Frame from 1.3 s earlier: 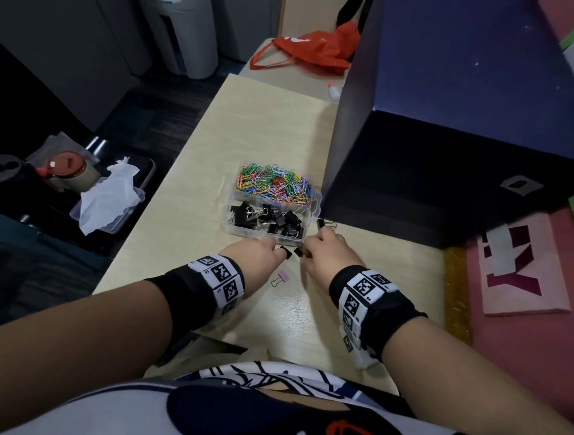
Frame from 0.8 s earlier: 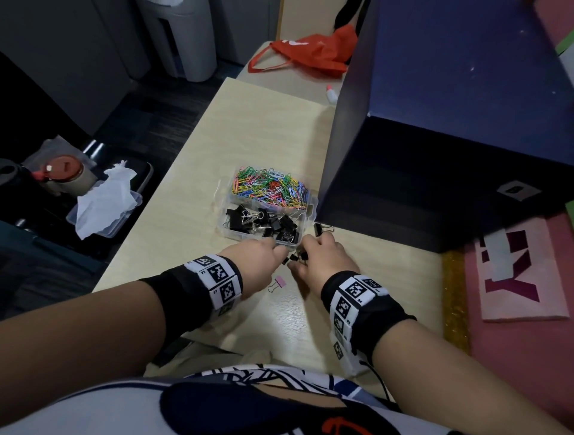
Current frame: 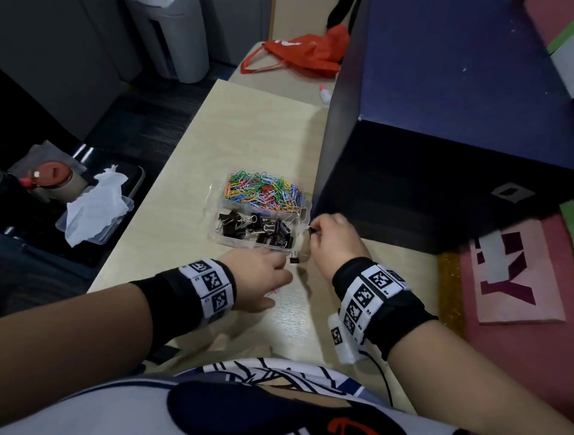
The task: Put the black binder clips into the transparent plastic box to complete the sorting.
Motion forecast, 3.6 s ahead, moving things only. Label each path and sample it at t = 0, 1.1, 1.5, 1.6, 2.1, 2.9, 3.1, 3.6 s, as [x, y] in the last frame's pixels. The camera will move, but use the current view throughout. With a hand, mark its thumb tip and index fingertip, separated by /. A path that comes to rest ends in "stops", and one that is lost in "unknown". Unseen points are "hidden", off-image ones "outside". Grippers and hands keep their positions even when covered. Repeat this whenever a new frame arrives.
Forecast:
transparent plastic box of clips: [260, 211] [260, 211] [260, 211] [260, 211] [260, 210] [269, 241] [268, 240] [270, 267]
pink binder clip: [274, 291] [240, 212] [241, 213] [241, 213] [241, 213] hidden hidden hidden
black binder clip: [295, 260] [301, 264] [302, 257] [303, 254] [304, 243] hidden hidden hidden
left hand: [275, 297]/[283, 276] [260, 252]/[262, 244] [239, 267]/[249, 264] [238, 268]/[246, 265] [248, 259]/[251, 255] [250, 237]/[248, 231] [244, 209]/[245, 192] [244, 226]/[234, 227]
right hand: [311, 230]/[312, 221] [306, 266]/[302, 258] [311, 276]/[302, 258] [313, 277]/[304, 259] [297, 244]/[304, 238] [307, 259]/[300, 255] [296, 263]/[307, 275] [314, 268]/[322, 274]

